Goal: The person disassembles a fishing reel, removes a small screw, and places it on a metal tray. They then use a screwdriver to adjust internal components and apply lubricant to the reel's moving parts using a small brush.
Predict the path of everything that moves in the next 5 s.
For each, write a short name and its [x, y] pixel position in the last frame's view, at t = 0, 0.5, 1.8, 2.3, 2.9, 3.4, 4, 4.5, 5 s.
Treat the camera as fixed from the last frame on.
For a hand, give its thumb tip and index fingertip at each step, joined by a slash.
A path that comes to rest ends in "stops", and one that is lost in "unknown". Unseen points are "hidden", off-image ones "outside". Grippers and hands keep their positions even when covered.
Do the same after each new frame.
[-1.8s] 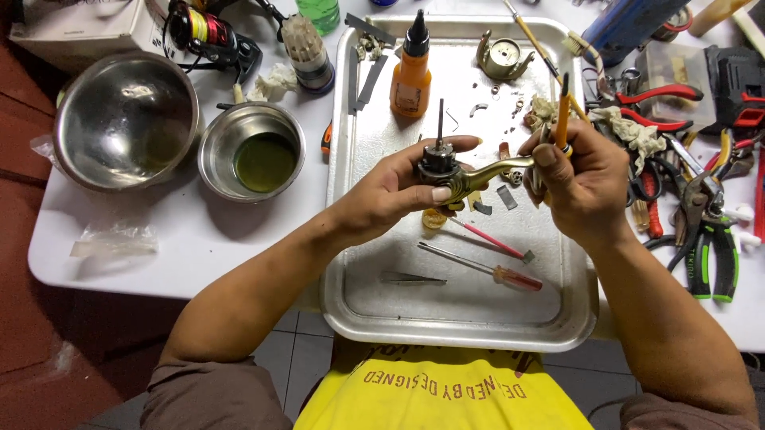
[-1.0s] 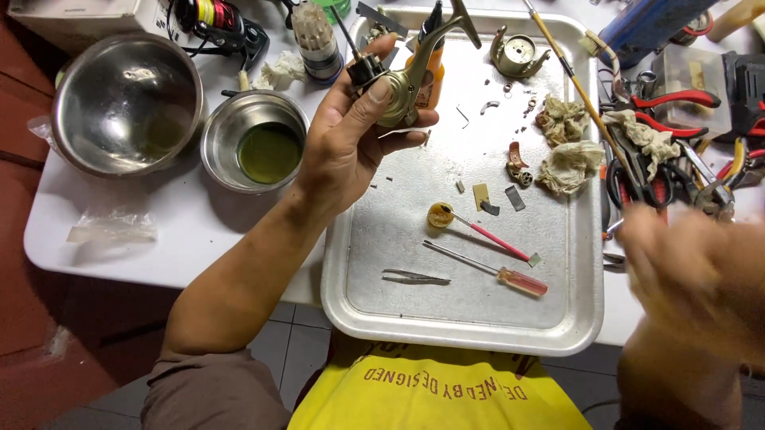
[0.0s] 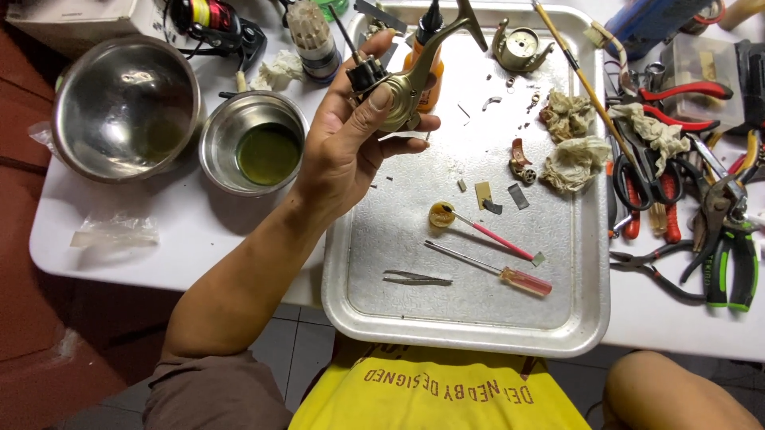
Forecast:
gold fishing reel body: [397, 91] [403, 96] [344, 66] [366, 81] [446, 160] [448, 165] [452, 177] [450, 170] [446, 157]
yellow-orange screwdriver: hidden hidden [400, 161] [445, 140] [551, 168] [534, 185] [533, 172] [532, 160] [529, 150]
left hand: [386, 94]/[388, 40] [395, 101]/[394, 42] [331, 78]/[337, 23] [359, 92]/[361, 31] [461, 195]/[462, 129] [464, 202]/[460, 140] [466, 212]/[474, 156] [468, 205]/[478, 153] [460, 190]/[468, 143]
right hand: [641, 333]/[650, 335] [668, 343]/[682, 342] [407, 179]/[406, 173] [421, 167]/[437, 160] [470, 182]/[483, 159] [463, 189]/[473, 174] [468, 197]/[485, 169] [470, 187]/[505, 168] [469, 176]/[499, 152]

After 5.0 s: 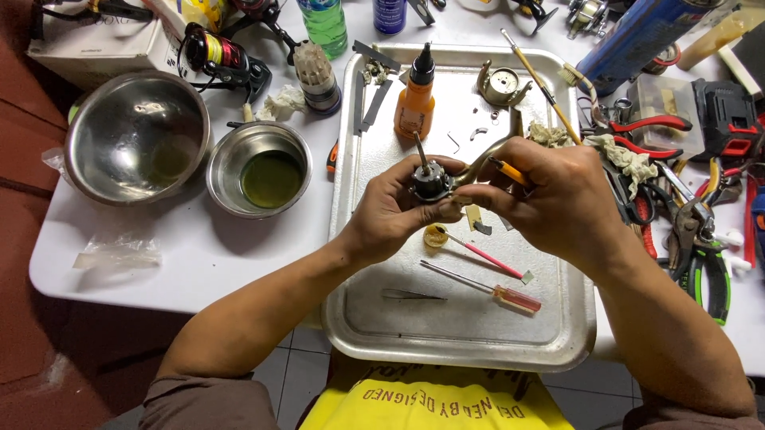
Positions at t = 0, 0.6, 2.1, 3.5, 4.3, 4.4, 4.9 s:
gold fishing reel body: [440, 180] [362, 112] [381, 132] [380, 137] [388, 143] stops
yellow-orange screwdriver: [514, 174] [437, 217] [465, 180] [465, 190] [474, 188] stops
left hand: [453, 210]/[459, 168] [366, 113]/[368, 89] [400, 151]/[388, 123] [398, 158]/[380, 123] [402, 163]/[390, 118] [402, 163]/[389, 119] [405, 163]/[397, 125]
right hand: [461, 198]/[487, 176] [423, 235]/[416, 221] [484, 204]/[470, 163] [460, 224]/[487, 188] [455, 224]/[492, 176] [464, 208]/[496, 184] [466, 208]/[482, 194]

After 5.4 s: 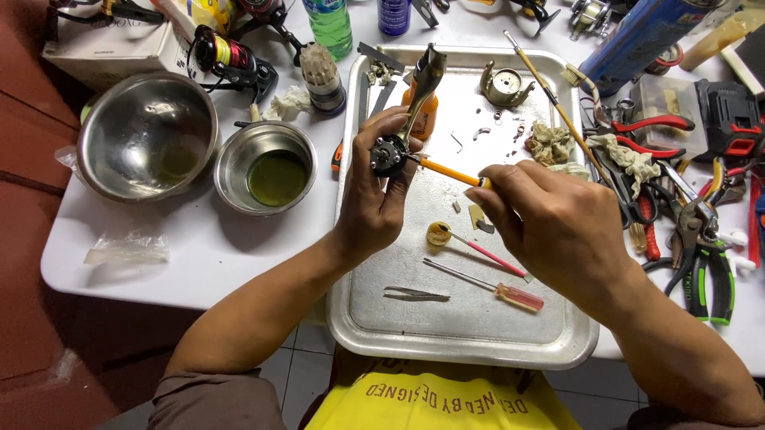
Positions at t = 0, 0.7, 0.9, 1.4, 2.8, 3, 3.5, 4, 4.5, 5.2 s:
gold fishing reel body: [396, 145] [396, 143] [397, 144] [397, 145] [398, 149] [395, 148] [395, 141] [399, 141] [399, 145] [289, 70]
yellow-orange screwdriver: [478, 183] [478, 184] [476, 184] [475, 184] [467, 192] [473, 195] [468, 192] [466, 187] [463, 189] [415, 172]
left hand: [409, 160]/[400, 123] [409, 161]/[401, 122] [409, 159]/[403, 124] [410, 158]/[404, 124] [412, 162]/[405, 131] [406, 161]/[399, 125] [404, 156]/[398, 118] [412, 158]/[400, 111] [411, 160]/[401, 119] [303, 76]/[282, 38]
right hand: [471, 197]/[484, 185] [472, 200]/[495, 183] [475, 194]/[491, 197] [473, 199]/[489, 202] [475, 205]/[473, 200] [466, 230]/[493, 189] [462, 238]/[476, 180] [474, 188]/[458, 189] [461, 211]/[466, 195] [414, 200]/[423, 188]

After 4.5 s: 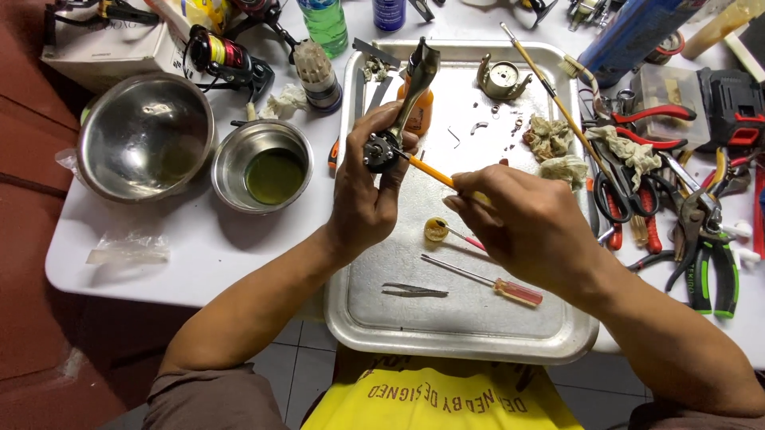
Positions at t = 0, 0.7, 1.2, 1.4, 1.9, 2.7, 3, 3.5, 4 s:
gold fishing reel body: [388, 141] [278, 68] [265, 70] [266, 70] [281, 77] [432, 166] [446, 177] [454, 184] [453, 185]
yellow-orange screwdriver: [454, 184] [408, 168] [367, 188] [366, 190] [362, 195] [508, 177] [495, 211] [494, 211] [489, 214]
left hand: [402, 157]/[390, 115] [291, 74]/[269, 37] [279, 70]/[263, 45] [279, 70]/[265, 41] [299, 75]/[276, 35] [431, 196]/[452, 140] [450, 209]/[466, 141] [462, 229]/[475, 168] [463, 227]/[475, 166]
right hand: [452, 206]/[457, 190] [408, 196]/[417, 184] [377, 202]/[392, 195] [375, 204]/[387, 196] [372, 199]/[382, 197] [474, 190]/[478, 169] [469, 222]/[468, 198] [473, 222]/[476, 202] [473, 221]/[473, 206]

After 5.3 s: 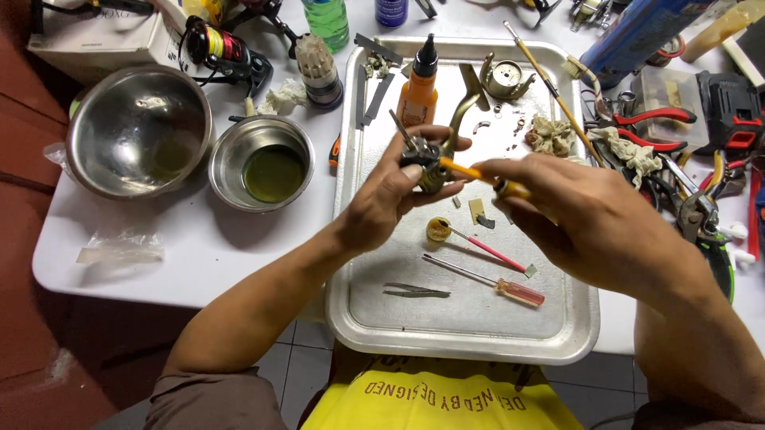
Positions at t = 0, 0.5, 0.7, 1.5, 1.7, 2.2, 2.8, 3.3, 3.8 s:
gold fishing reel body: [430, 158] [425, 155] [426, 155] [413, 143] [410, 141] [409, 138] [401, 131] stops
yellow-orange screwdriver: [493, 180] [473, 173] [473, 174] [493, 191] [478, 179] [468, 180] [479, 173] [476, 174] [469, 175]
left hand: [419, 171]/[448, 141] [412, 166]/[440, 125] [414, 165]/[440, 125] [418, 188]/[419, 110] [415, 182]/[416, 107] [418, 170]/[413, 103] [412, 165]/[404, 100] [414, 171]/[406, 104] [413, 171]/[407, 105]
right hand: [504, 209]/[481, 169] [509, 194]/[476, 166] [511, 197]/[478, 168] [492, 215]/[520, 185] [496, 184]/[496, 182] [479, 189]/[479, 184] [472, 198]/[495, 176] [480, 190]/[489, 182] [482, 182]/[489, 186]

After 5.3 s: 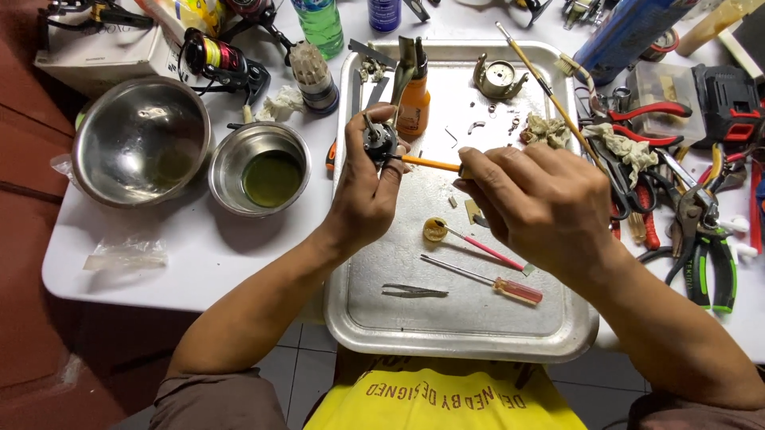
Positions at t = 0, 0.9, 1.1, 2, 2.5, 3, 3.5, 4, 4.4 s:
gold fishing reel body: [385, 135] [385, 134] [383, 136] [388, 143] [387, 154] [382, 156] [385, 156] [387, 156] [373, 152]
yellow-orange screwdriver: [455, 168] [460, 179] [453, 175] [461, 191] [466, 204] [462, 207] [458, 205] stops
left hand: [396, 161]/[389, 112] [398, 157]/[392, 118] [394, 157]/[386, 115] [400, 162]/[393, 129] [400, 171]/[394, 142] [392, 173]/[384, 143] [394, 174]/[388, 143] [398, 169]/[388, 147] [391, 160]/[384, 135]
right hand: [461, 179]/[459, 150] [458, 202]/[468, 173] [450, 192]/[466, 179] [464, 219]/[468, 192] [464, 236]/[478, 206] [464, 241]/[460, 203] [465, 220]/[454, 206] [457, 221]/[448, 214] [463, 225]/[454, 204]

